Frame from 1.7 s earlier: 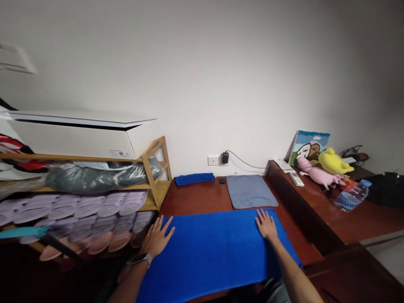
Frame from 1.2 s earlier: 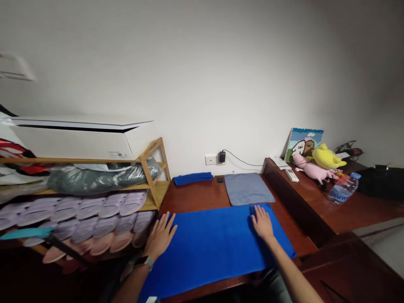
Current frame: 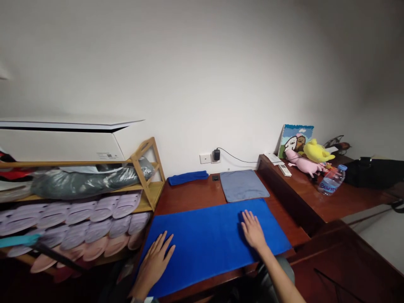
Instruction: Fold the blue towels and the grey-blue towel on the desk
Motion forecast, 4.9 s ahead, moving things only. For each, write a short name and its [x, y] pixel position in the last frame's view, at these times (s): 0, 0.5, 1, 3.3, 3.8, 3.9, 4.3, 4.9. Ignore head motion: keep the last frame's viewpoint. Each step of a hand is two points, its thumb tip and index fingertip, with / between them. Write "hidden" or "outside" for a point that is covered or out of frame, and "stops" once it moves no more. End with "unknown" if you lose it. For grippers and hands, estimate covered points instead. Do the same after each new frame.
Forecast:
large blue towel: [210, 239] [210, 239] [210, 239] [196, 247] [179, 258] [179, 257] [181, 249] [201, 233]
left hand: [172, 246]/[173, 233] [167, 228]/[165, 218] [166, 224]/[162, 215] [183, 268]/[185, 258] unknown
right hand: [243, 222]/[242, 212] [244, 209]/[244, 201] [256, 207]/[257, 201] [182, 202]/[178, 201] [157, 225]/[154, 223] [156, 225]/[154, 224] [175, 206]/[179, 203] [248, 185]/[245, 181]

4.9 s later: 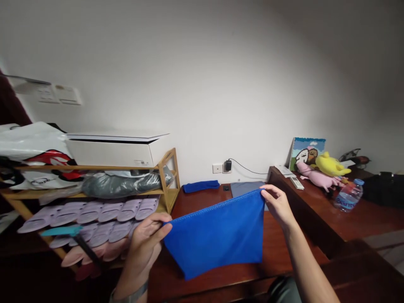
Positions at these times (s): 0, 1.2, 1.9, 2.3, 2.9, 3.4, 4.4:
large blue towel: [218, 233] [215, 240] [214, 245] [210, 239] stops
left hand: [170, 222]/[163, 221] [194, 246]/[191, 236] [206, 240]/[203, 227] [205, 236]/[203, 225] [203, 227]/[201, 218] [195, 227]/[193, 218] [191, 226]/[188, 218]
right hand: [260, 191]/[257, 189] [234, 232]/[232, 222] [234, 224]/[235, 216] [233, 224]/[235, 215] [233, 224]/[235, 215] [229, 223]/[230, 214] [230, 222]/[232, 214]

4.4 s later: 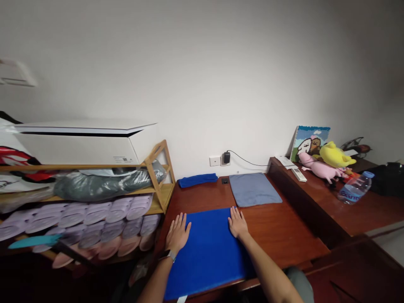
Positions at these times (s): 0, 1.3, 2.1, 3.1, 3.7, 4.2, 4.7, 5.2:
left hand: [188, 223]/[185, 214] [213, 240]/[212, 226] [188, 257]/[182, 240] [184, 260]/[178, 243] [226, 222]/[225, 211] [189, 223]/[183, 215] [207, 221]/[206, 210] [191, 227]/[187, 218]
right hand: [229, 217]/[231, 208] [231, 244]/[233, 230] [234, 251]/[236, 236] [231, 226]/[232, 215] [228, 216]/[229, 207] [228, 216]/[230, 207] [229, 221]/[230, 211] [229, 221]/[230, 211]

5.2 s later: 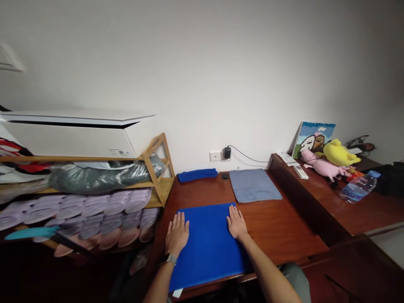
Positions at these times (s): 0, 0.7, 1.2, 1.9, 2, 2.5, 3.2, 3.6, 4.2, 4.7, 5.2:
left hand: [189, 222]/[186, 212] [210, 216]/[208, 205] [186, 219]/[184, 209] [223, 224]/[223, 213] [213, 227]/[212, 216] [182, 233]/[178, 220] [181, 250]/[177, 235] [176, 256]/[171, 240] [222, 214]/[222, 206] [182, 222]/[179, 212] [224, 229]/[224, 217]
right hand: [228, 217]/[230, 207] [227, 212]/[229, 203] [227, 212]/[229, 203] [228, 222]/[229, 211] [227, 221]/[229, 211] [230, 231]/[231, 219] [229, 239]/[232, 226] [227, 215]/[229, 205] [226, 212]/[227, 203] [227, 214]/[228, 204] [229, 227]/[230, 215]

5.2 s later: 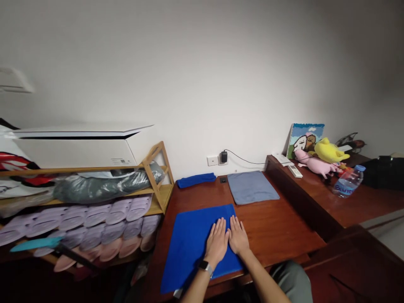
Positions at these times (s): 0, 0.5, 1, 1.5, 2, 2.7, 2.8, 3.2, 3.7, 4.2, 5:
left hand: [224, 231]/[223, 219] [179, 248]/[174, 235] [218, 245]/[219, 229] [179, 263]/[176, 247] [183, 258]/[179, 240] [182, 225]/[179, 217] [180, 226]/[177, 217] [185, 224]/[182, 215] [200, 241]/[198, 229] [186, 247]/[182, 232] [182, 263]/[177, 245]
right hand: [229, 229]/[230, 217] [229, 229]/[231, 218] [229, 244]/[230, 230] [230, 243]/[231, 230] [224, 213]/[225, 204] unknown

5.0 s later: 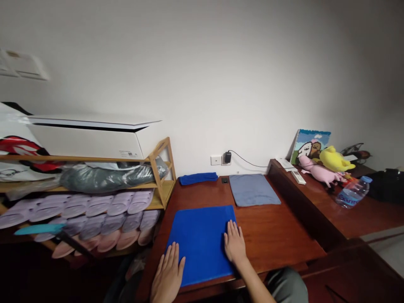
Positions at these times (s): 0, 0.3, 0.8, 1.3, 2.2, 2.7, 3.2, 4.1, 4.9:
left hand: [180, 261]/[176, 242] [180, 261]/[178, 243] [221, 215]/[220, 207] [180, 224]/[176, 215] [198, 238]/[195, 225] [184, 242]/[182, 227] [192, 262]/[191, 243] [202, 244]/[200, 228] [181, 222]/[178, 213]
right hand: [225, 233]/[227, 222] [224, 214]/[226, 205] [224, 214]/[226, 206] [224, 215]/[227, 207] [226, 230]/[228, 219] [227, 248]/[228, 234] [228, 250]/[228, 236] [226, 215]/[228, 206] [226, 216]/[228, 207]

